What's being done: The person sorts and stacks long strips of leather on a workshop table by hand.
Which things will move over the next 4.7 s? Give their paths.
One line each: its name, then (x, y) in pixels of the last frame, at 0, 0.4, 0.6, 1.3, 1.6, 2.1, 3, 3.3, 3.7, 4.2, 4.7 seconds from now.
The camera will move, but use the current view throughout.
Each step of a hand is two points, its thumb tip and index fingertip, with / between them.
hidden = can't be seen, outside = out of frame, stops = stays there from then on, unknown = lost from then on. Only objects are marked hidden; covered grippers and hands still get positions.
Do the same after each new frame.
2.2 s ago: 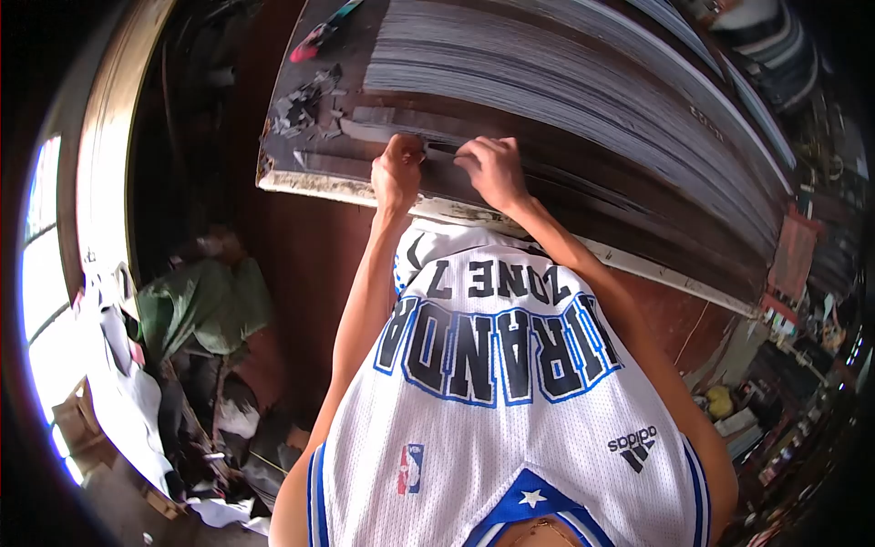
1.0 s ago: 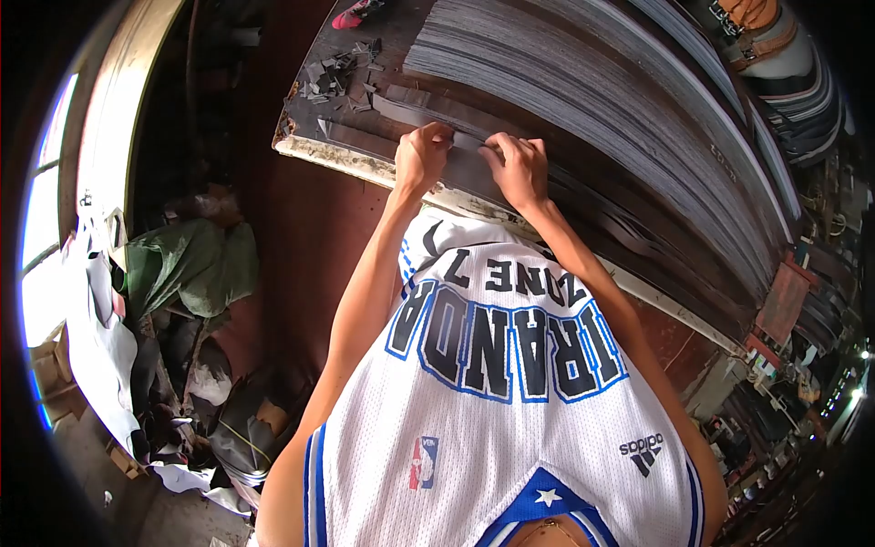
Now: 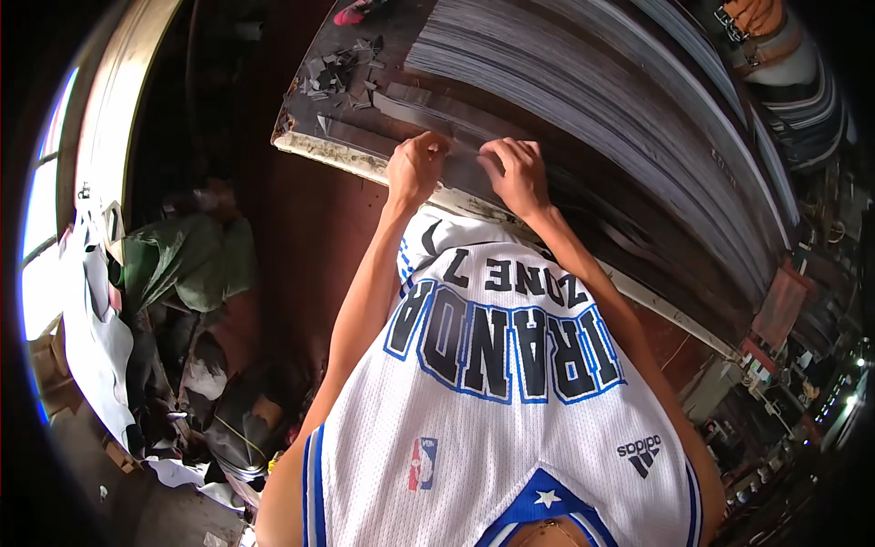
left hand: (444, 150)/(446, 145) (452, 138)/(449, 132) (451, 138)/(449, 132) (449, 148)/(448, 140) (452, 152)/(450, 144) (443, 148)/(442, 138) (448, 141)/(448, 131) (448, 139)/(447, 130) (449, 139)/(447, 132) (425, 137)/(431, 127) (431, 148)/(437, 138)

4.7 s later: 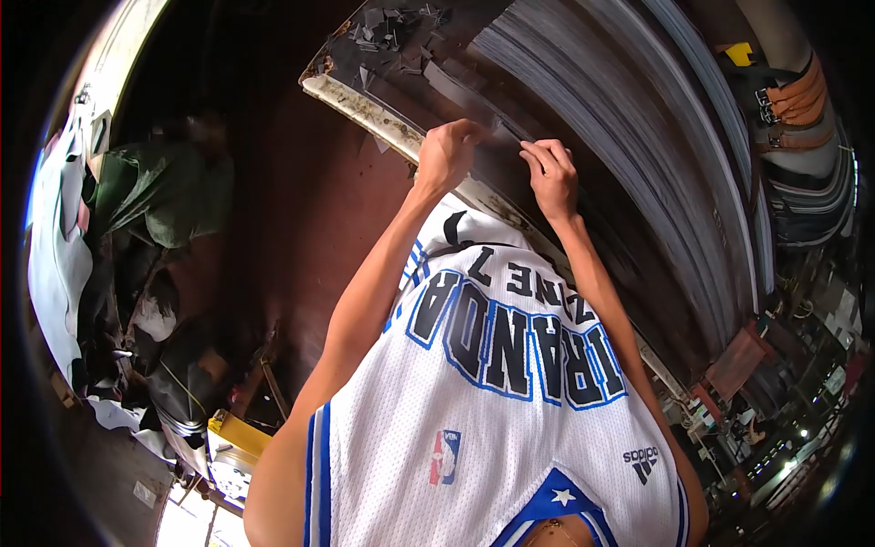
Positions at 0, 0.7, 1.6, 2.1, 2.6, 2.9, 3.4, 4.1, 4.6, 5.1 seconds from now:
long dark brown leather strip: (585, 204) (583, 204) (584, 201) (584, 201) (581, 200) (580, 202) (580, 201) (596, 223) (594, 219) (599, 225)
left hand: (473, 136)/(481, 127) (490, 133)/(495, 123) (480, 124)/(490, 119) (480, 125)/(487, 118) (476, 126)/(486, 116) (471, 124)/(482, 114) (485, 124)/(494, 114) (515, 138)/(521, 129) (493, 105)/(498, 98) (390, 47)/(390, 41)
right hand: (523, 154)/(524, 144) (524, 153)/(526, 144) (523, 151)/(523, 138) (522, 148)/(523, 138) (521, 151)/(521, 143) (520, 153)/(518, 147) (518, 155)/(517, 150) (526, 170)/(553, 143) (585, 208)/(598, 206) (649, 294)/(661, 290)

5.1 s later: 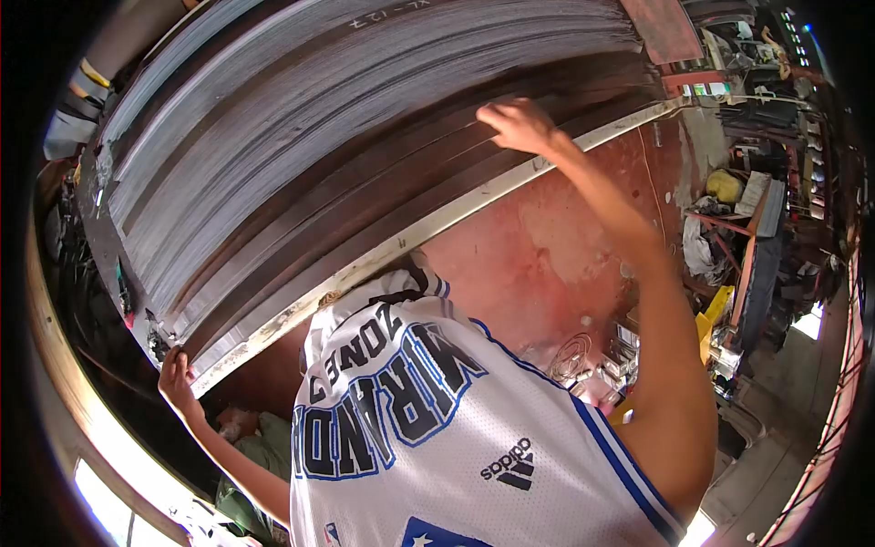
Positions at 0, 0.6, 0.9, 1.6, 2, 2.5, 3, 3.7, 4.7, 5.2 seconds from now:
long dark brown leather strip: (349, 205) (345, 218) (356, 210) (340, 258) (345, 255) (342, 260) (317, 274) (297, 284) (310, 205) (303, 203)
left hand: (178, 354)/(176, 346) (151, 432)/(148, 425) (152, 439)/(150, 433) (168, 410)/(167, 406) (177, 402)/(175, 398) (181, 393)/(180, 390) (185, 385)/(182, 382) (175, 385)/(172, 379) (203, 265)/(204, 254) (206, 263)/(206, 254)
right hand: (488, 131)/(484, 117) (544, 118)/(530, 104) (538, 123)/(526, 106) (606, 130)/(591, 116) (610, 127)/(598, 113) (615, 126)/(602, 112) (624, 128)/(618, 104) (376, 243)/(351, 223) (328, 192)/(313, 181) (328, 195)/(313, 183)

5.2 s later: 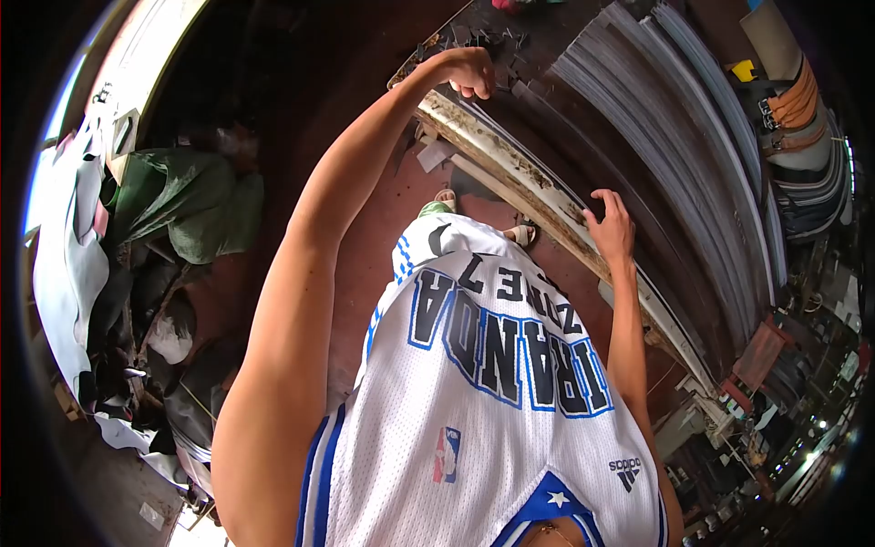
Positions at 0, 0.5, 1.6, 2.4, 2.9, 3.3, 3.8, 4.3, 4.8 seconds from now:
left hand: (485, 97)/(488, 93) (494, 95)/(495, 90) (474, 95)/(474, 91) (466, 95)/(467, 85) stops
right hand: (589, 211)/(598, 197) (509, 134)/(519, 118) (513, 130)/(521, 121) (504, 125)/(511, 116) stops

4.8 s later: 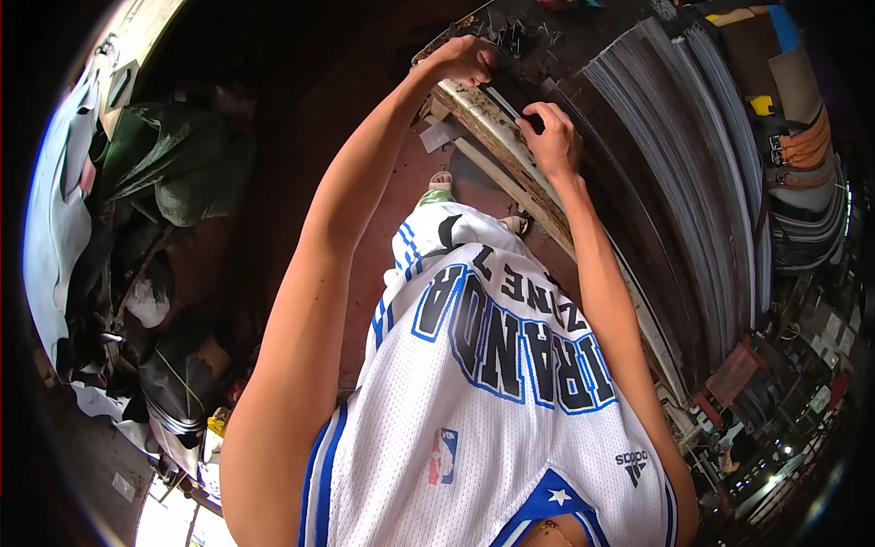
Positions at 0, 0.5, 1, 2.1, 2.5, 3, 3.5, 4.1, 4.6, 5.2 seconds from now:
long dark brown leather strip: (597, 204) (598, 208) (607, 215) (593, 234) (584, 259) (575, 261) (581, 267) (563, 243) (553, 230) (545, 220)
left hand: (487, 79)/(490, 68) (487, 79)/(494, 70) (502, 102)/(508, 96) (426, 69)/(433, 66) (336, 44)/(337, 41) (304, 48)/(305, 45) (305, 47)/(306, 45) (313, 46)/(312, 45) (323, 45)/(325, 43) (330, 42)/(332, 38)
right hand: (521, 121)/(529, 113) (523, 121)/(529, 112) (539, 142)/(544, 134) (585, 237)/(588, 230) (600, 288)/(606, 285) (623, 334)/(635, 324) (635, 357)/(646, 345) (623, 340)/(639, 321) (604, 307)/(617, 294) (573, 261)/(582, 241)

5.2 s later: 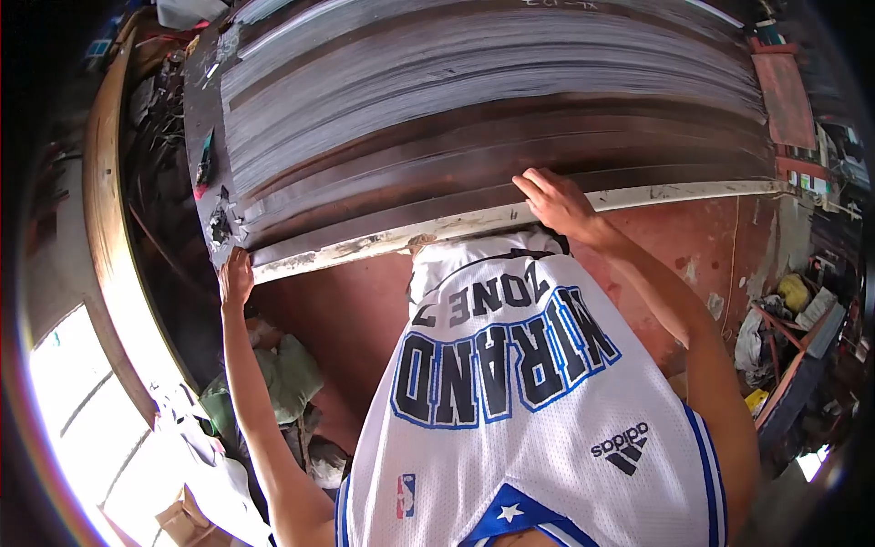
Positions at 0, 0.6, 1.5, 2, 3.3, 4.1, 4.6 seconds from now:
long dark brown leather strip: (472, 200) (426, 211) (501, 196) stops
long dark brown leather strip: (465, 160) (465, 160) (448, 149) (459, 143) (510, 146) (497, 148) (509, 145)
left hand: (246, 259)/(245, 256) (242, 259)/(241, 256) (300, 209)/(287, 193) (303, 216)/(297, 213) (314, 217)/(312, 207) (315, 199)/(316, 183) (319, 206)/(322, 193)
right hand: (532, 199)/(518, 178) (515, 193)/(511, 168) (490, 159)/(481, 143) (491, 160)/(485, 143) (461, 171)/(456, 152) (367, 200)/(354, 176) (367, 201)/(354, 178)

